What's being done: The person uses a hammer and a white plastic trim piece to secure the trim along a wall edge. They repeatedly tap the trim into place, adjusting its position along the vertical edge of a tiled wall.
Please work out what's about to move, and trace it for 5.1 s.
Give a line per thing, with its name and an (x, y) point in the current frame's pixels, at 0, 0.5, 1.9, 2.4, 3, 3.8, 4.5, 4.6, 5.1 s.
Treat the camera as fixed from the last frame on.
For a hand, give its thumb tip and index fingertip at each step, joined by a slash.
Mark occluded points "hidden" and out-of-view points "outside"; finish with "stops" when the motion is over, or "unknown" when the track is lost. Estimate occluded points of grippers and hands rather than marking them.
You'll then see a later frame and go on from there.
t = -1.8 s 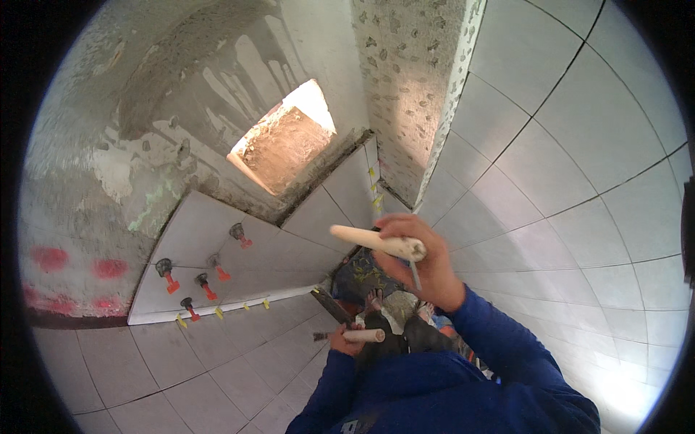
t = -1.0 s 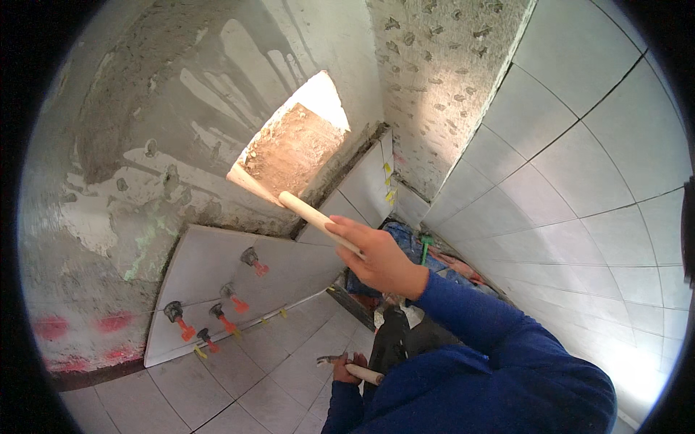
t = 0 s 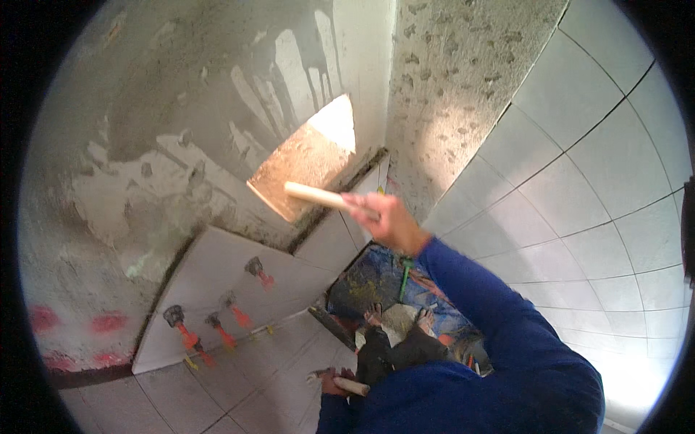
white plastic tube with a nail through one end: (331, 201) (343, 209) (333, 181) (309, 212) (321, 194) (342, 168) (434, 276) (439, 281) (455, 290)
claw hammer with orange and white handle: (338, 382) (339, 378) (340, 376) (334, 377) (335, 377) (346, 365) (444, 318) (452, 323) (476, 315)
left hand: (330, 367)/(338, 369) (332, 367)/(340, 367) (333, 364)/(339, 369) (330, 361)/(337, 366) (333, 362)/(340, 366) (343, 353)/(357, 355) (448, 313)/(453, 304) (456, 316)/(461, 311) (442, 318)/(448, 298)
right hand: (350, 211)/(343, 196) (353, 212)/(349, 197) (320, 211)/(323, 197) (314, 212)/(313, 201) (329, 203)/(328, 192) (346, 190)/(347, 173) (439, 328)/(435, 306) (447, 332)/(443, 312) (469, 333)/(471, 311)

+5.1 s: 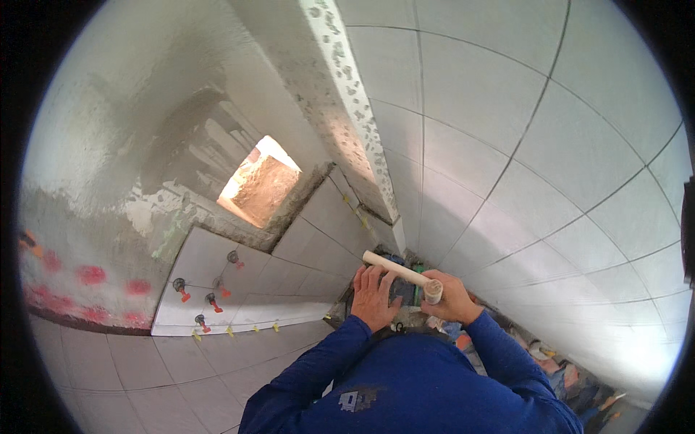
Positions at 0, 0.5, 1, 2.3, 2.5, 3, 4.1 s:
white plastic tube with a nail through one end: (400, 270) (357, 284) (331, 220) (270, 74) (264, 76) (243, 70) (243, 55)
claw hammer with orange and white handle: (427, 293) (429, 307) (395, 300) (266, 95) (262, 112) (238, 108) (190, 123)
left hand: (396, 298)/(395, 278) (366, 294)/(359, 290) (332, 230)/(334, 220) (273, 83)/(271, 83) (268, 81)/(271, 84) (248, 77)/(263, 76) (240, 59)/(257, 57)
right hand: (421, 311)/(421, 289) (421, 320)/(422, 308) (391, 327)/(399, 289) (257, 113)/(281, 94) (253, 104)/(278, 85) (236, 123)/(257, 96) (190, 122)/(214, 86)

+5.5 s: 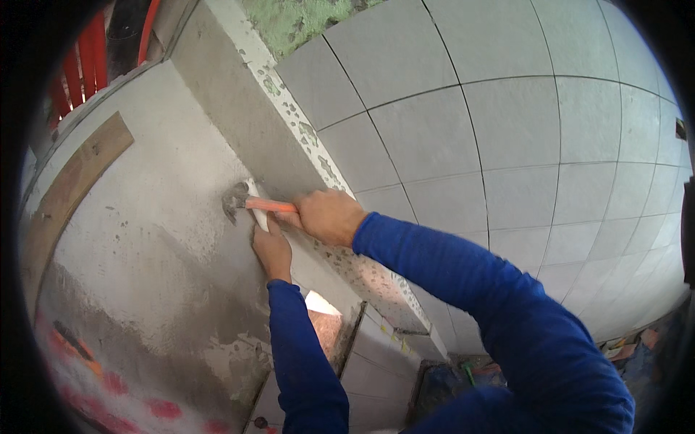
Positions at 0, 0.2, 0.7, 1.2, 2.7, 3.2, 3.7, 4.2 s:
white plastic tube with a nail through one end: (262, 220) (243, 207) (253, 208) (241, 191) (222, 161) (222, 162) (216, 155) (223, 151)
claw hammer with orange and white handle: (293, 208) (262, 224) (278, 196) (265, 173) (233, 106) (245, 115) (226, 96) (222, 73)
left hand: (269, 216)/(268, 221) (265, 208)/(257, 211) (256, 202)/(256, 204) (250, 187)/(247, 193) (228, 153)/(230, 169) (228, 154)/(228, 174) (220, 142)/(226, 166) (228, 140)/(238, 163)
right hand: (283, 221)/(306, 215) (255, 240)/(279, 223) (264, 210)/(292, 207) (251, 190)/(281, 182) (217, 128)/(249, 114) (232, 125)/(256, 115) (215, 112)/(241, 97) (209, 93)/(239, 74)

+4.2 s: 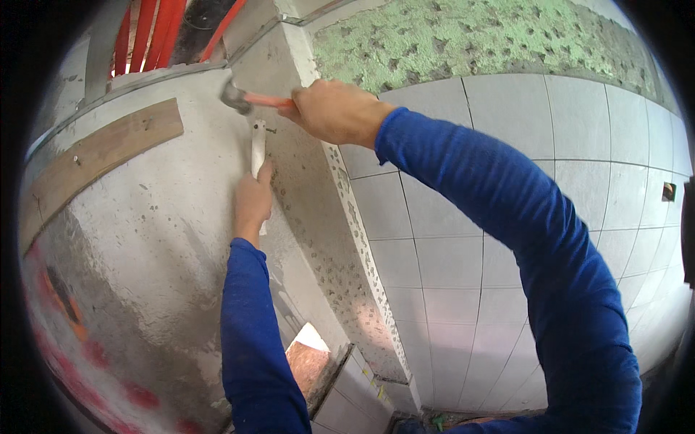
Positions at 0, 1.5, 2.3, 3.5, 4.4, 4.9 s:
white plastic tube with a nail through one end: (258, 173) (258, 190) (260, 183) (339, 319) (416, 405) (395, 386)
claw hammer with orange and white handle: (291, 104) (290, 124) (284, 120) (386, 305) (445, 381) (447, 380)
left hand: (268, 165)/(268, 188) (269, 178)/(269, 198) (273, 172)/(269, 195) (341, 306)/(356, 302) (416, 373)/(416, 380) (395, 385)/(394, 385)
right hand: (278, 119)/(303, 110) (279, 137)/(308, 130) (275, 130)/(301, 123) (384, 311)/(396, 311) (437, 393)/(445, 371) (441, 401)/(453, 391)

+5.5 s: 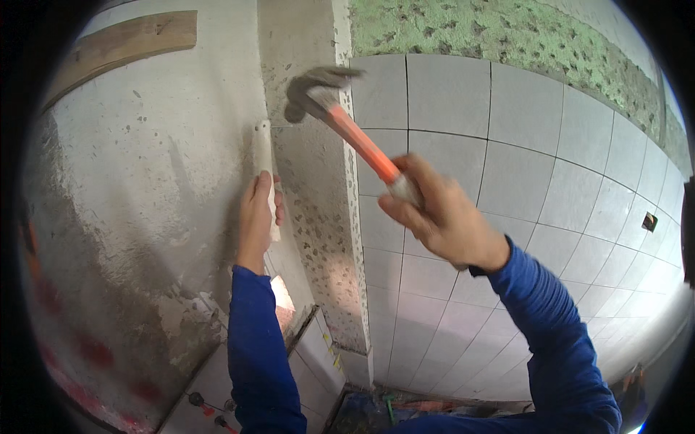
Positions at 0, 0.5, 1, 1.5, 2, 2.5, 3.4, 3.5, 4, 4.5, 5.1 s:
white plastic tube with a nail through one end: (266, 179) (271, 171) (317, 319) (348, 419) (347, 413) (342, 423) (338, 403) (336, 401) (329, 394) (338, 355) (311, 249)
claw hammer with orange and white handle: (391, 177) (334, 125) (367, 311) (383, 419) (392, 419) (387, 427) (386, 410) (380, 407) (349, 393) (384, 372) (428, 286)
left hand: (265, 173)/(278, 178) (278, 170)/(267, 178) (314, 305)/(324, 294) (352, 404)/(355, 410) (358, 402)/(353, 405) (353, 415)/(353, 415) (354, 398)/(341, 398) (350, 393)/(340, 393) (345, 386)/(339, 387) (355, 347)/(346, 345) (316, 253)/(318, 259)
right hand: (383, 202)/(391, 176) (341, 140)/(345, 126) (375, 322)/(380, 315) (520, 346)/(520, 330) (523, 376)/(508, 388) (481, 397)/(466, 404) (480, 423)/(463, 420) outside (543, 407)/(535, 413) (420, 372)/(417, 342) (415, 301)/(417, 288)

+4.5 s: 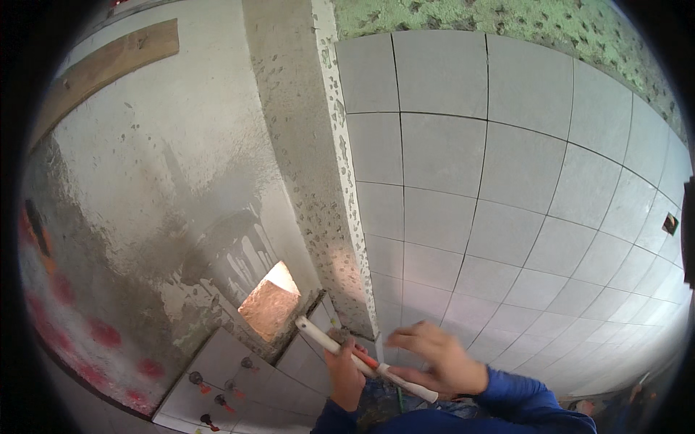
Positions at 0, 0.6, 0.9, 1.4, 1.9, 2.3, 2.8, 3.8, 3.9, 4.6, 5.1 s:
white plastic tube with a nail through one end: (335, 347) (306, 243) (291, 214) (292, 209) (289, 211) (298, 215) (298, 217) (314, 224) (315, 224) (304, 212) (286, 202)
claw hammer with orange and white handle: (379, 368) (420, 287) (360, 209) (300, 172) (328, 169) (341, 172) (357, 171) (370, 152) (374, 164) (362, 150) (336, 139)
left hand: (351, 341)/(344, 338) (310, 247)/(314, 252) (293, 205)/(302, 217) (298, 206)/(298, 221) (299, 203)/(296, 220) (307, 205)/(305, 222) (309, 207)/(305, 223) (324, 215)/(321, 230) (325, 214)/(322, 230) (315, 201)/(312, 214) (301, 195)/(299, 212)
right hand: (402, 378)/(400, 347) (404, 303)/(410, 287) (351, 236)/(361, 207) (315, 187)/(320, 171) (339, 183)/(344, 167) (351, 183)/(357, 170) (362, 181)/(367, 166) (372, 172)/(380, 159) (376, 175)/(383, 163) (360, 164)/(370, 148) (344, 152)/(352, 137)

